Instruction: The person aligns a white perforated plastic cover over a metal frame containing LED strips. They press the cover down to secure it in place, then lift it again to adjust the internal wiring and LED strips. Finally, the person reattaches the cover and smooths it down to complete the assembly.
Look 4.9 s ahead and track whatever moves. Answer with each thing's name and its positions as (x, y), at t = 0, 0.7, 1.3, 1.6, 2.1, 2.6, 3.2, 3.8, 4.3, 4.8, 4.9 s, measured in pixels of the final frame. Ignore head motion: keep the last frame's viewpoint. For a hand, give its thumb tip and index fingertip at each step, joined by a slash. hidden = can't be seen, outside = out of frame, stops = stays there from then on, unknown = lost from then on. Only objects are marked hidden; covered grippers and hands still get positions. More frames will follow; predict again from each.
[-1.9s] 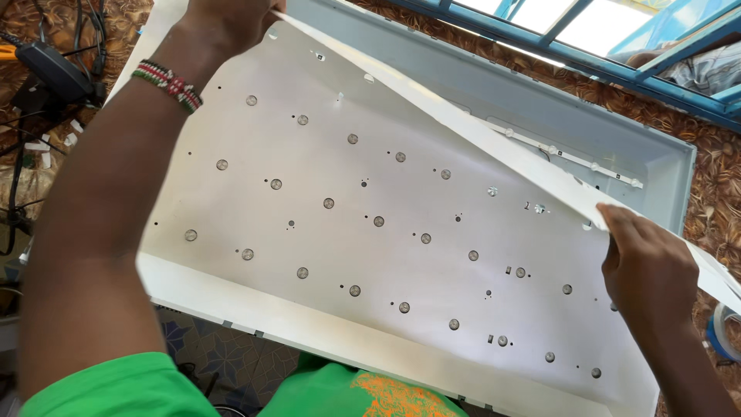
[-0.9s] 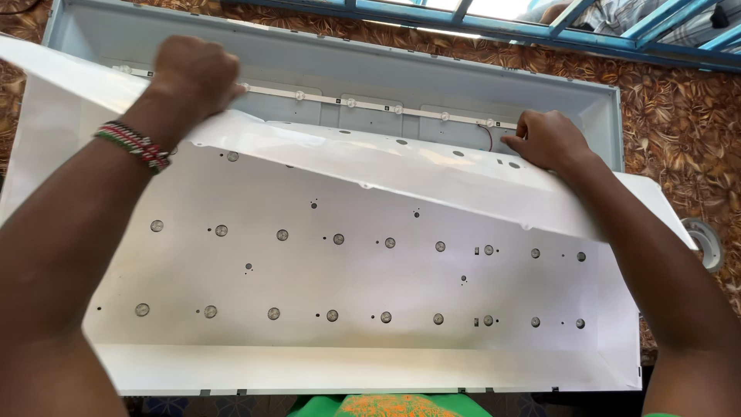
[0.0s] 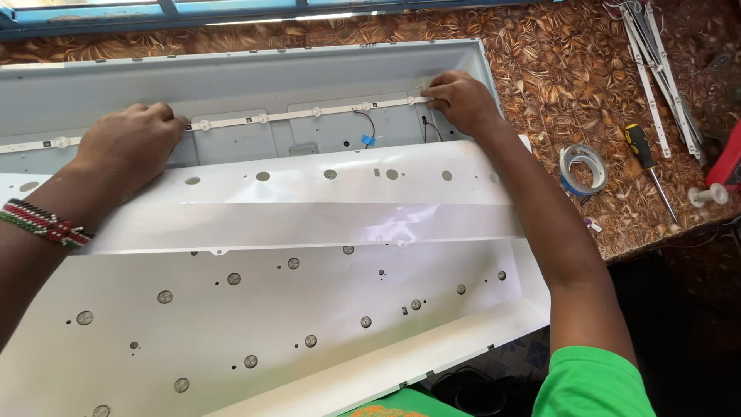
white perforated plastic cover sheet: (208, 246) (207, 250) (204, 252) stops
long white LED strip with red wire: (195, 126) (195, 128) (196, 127) (195, 127) (203, 128) (201, 129) (200, 128) (199, 128) (176, 129) (226, 121) (228, 121)
left hand: (161, 144)/(183, 132) (159, 148)/(173, 149) (182, 136)/(179, 145) (176, 144)/(177, 149) (284, 140)/(280, 123) (277, 128)/(273, 128) (278, 132)/(271, 137) (278, 127)/(271, 130) (250, 133)/(251, 94) (99, 154)/(116, 152) (92, 153)/(109, 160)
right hand: (423, 106)/(417, 95) (425, 104)/(426, 100) (395, 112)/(390, 98) (395, 108)/(395, 107) (395, 108)/(390, 107) (392, 109)/(398, 110) (392, 108)/(394, 108) (395, 105)/(390, 102) (400, 107)/(391, 105) (406, 101)/(399, 98) (408, 101)/(399, 97)

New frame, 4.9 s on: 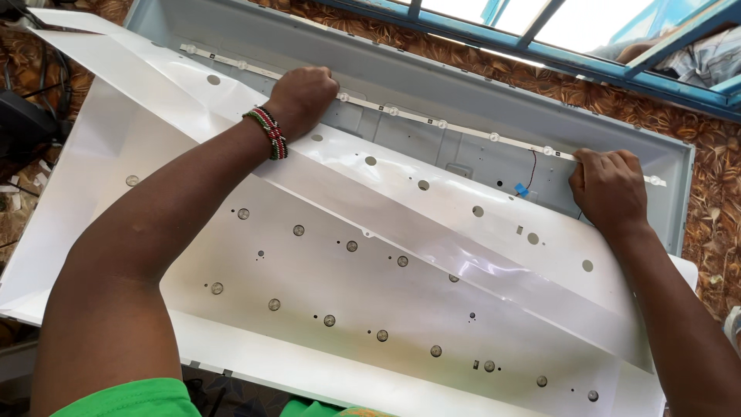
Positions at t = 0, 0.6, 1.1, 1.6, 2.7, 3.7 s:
left hand: (315, 97)/(322, 107) (260, 67)/(269, 78) (245, 69)/(263, 69) (260, 81)/(263, 77) (244, 68)/(249, 81) (239, 72)/(244, 81)
right hand: (587, 172)/(580, 164) (585, 175)/(577, 167) (582, 173)/(576, 165) (584, 171)/(575, 162) (577, 176)/(560, 163) (572, 172)/(559, 162)

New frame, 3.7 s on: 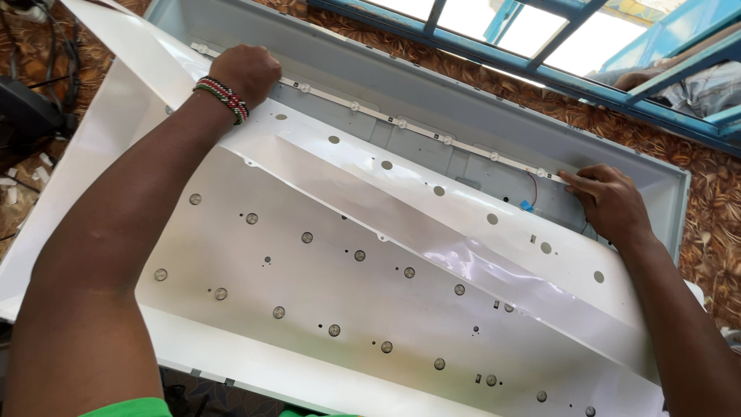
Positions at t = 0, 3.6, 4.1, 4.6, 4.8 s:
white perforated plastic cover sheet: (345, 218) (350, 212) (339, 213) (321, 214) (353, 221)
long white LED strip with red wire: (419, 130) hidden hidden (390, 124) (390, 124)
left hand: (256, 79)/(259, 88) (257, 170)/(263, 170) unknown
right hand: (575, 195)/(562, 184) (686, 202)/(709, 189) (630, 211)/(641, 196) (694, 185)/(676, 174) (617, 240)/(642, 260)

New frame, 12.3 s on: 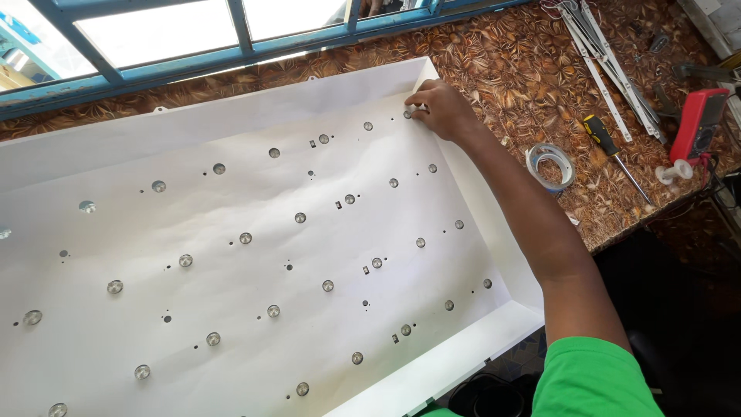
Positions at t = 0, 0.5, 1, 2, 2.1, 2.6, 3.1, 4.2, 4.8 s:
right hand: (415, 122)/(408, 112) (409, 125)/(405, 117) (410, 118)/(405, 104) (412, 113)/(435, 88) (411, 115)/(435, 87) (410, 113)/(420, 73) (397, 139)/(376, 130) (323, 152)/(316, 146) (284, 177)/(269, 169)

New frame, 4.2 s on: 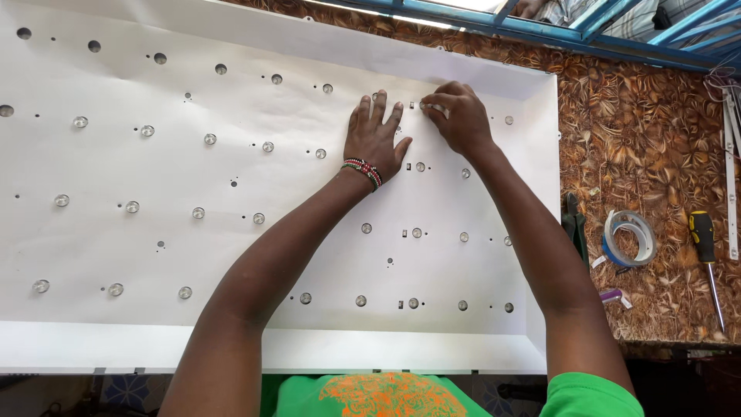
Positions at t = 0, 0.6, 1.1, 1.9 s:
left hand: (413, 142)/(402, 108) (374, 132)/(357, 94) (370, 128)/(371, 96) (318, 106)/(318, 88)
right hand: (427, 113)/(424, 104) (384, 117)/(376, 105) (381, 123)/(379, 112) (339, 113)/(332, 106)

